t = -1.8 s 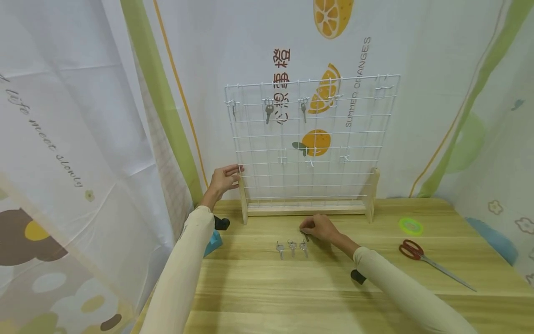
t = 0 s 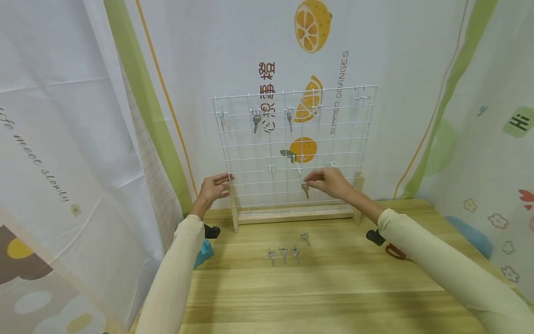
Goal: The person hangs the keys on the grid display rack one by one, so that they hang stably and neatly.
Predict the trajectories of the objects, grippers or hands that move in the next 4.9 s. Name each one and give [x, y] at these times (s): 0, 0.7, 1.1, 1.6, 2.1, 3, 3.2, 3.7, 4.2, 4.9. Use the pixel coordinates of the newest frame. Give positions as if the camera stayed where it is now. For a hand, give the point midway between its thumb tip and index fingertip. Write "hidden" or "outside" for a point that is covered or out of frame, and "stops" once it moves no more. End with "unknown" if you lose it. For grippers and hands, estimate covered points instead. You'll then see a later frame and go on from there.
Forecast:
silver key with ring: [305, 189] [311, 162] [314, 146] [318, 128] [323, 118] [319, 116] stops
right hand: [306, 183] [314, 154] [319, 137] [323, 118] [327, 104] [324, 104] [323, 105] [329, 105] [328, 121] [321, 162]

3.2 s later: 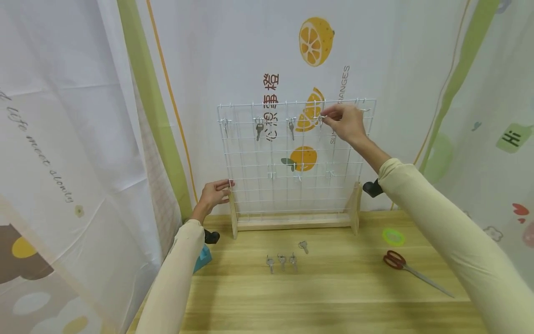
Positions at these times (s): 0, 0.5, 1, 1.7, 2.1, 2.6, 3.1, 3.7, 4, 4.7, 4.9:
right hand: [324, 115] [330, 115] [329, 131] [321, 170] [319, 184] [314, 201] [308, 217] [305, 229] [302, 233] [302, 244] [303, 245]

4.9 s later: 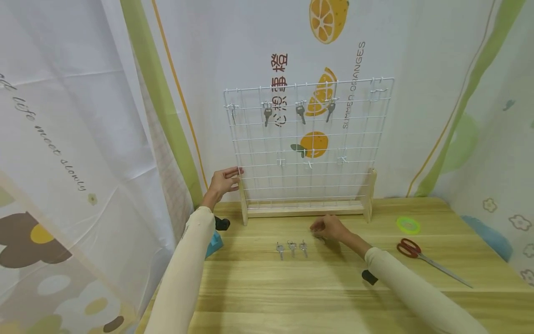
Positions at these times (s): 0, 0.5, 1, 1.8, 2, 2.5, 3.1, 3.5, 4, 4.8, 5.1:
silver key with ring: [318, 235] [323, 239] [323, 239] [334, 221] [339, 208] [352, 189] [365, 159] [372, 141] [382, 110] [381, 104] [378, 100]
right hand: [313, 234] [316, 235] [319, 233] [332, 210] [338, 200] [352, 178] [367, 148] [376, 129] [388, 93] [388, 87] [385, 89]

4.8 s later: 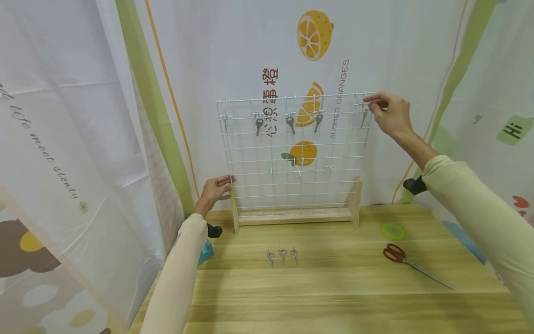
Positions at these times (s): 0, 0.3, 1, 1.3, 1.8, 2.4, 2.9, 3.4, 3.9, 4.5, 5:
right hand: [370, 100] [368, 101] [373, 119] [367, 139] [355, 164] [340, 185] [321, 202] [304, 217] [286, 230] [274, 242] [268, 253]

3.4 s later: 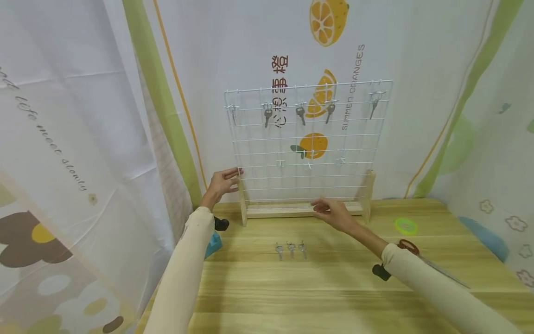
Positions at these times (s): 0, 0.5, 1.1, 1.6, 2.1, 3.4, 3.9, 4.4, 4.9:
silver key with ring: [279, 250] [279, 250] [279, 250] [279, 250] [279, 250] [279, 204] [279, 184] [281, 173] [282, 171]
right hand: [313, 211] [295, 224] [282, 236] [276, 246] [277, 245] [278, 197] [279, 177] [281, 165] [281, 163]

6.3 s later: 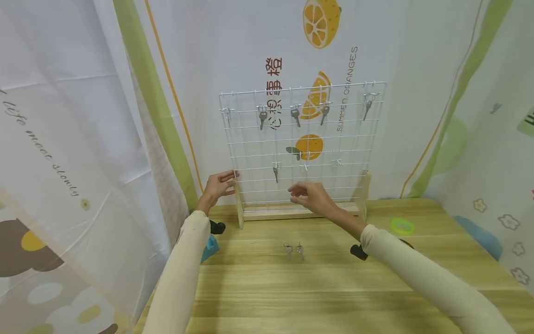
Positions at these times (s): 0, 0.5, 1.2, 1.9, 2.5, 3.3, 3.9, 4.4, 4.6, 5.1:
silver key with ring: [289, 250] [289, 250] [289, 250] [289, 250] [291, 243] [304, 213] [309, 192] [308, 179] stops
right hand: [290, 197] [292, 217] [289, 240] [287, 245] [292, 235] [305, 208] [310, 185] [309, 172] [309, 171] [308, 168]

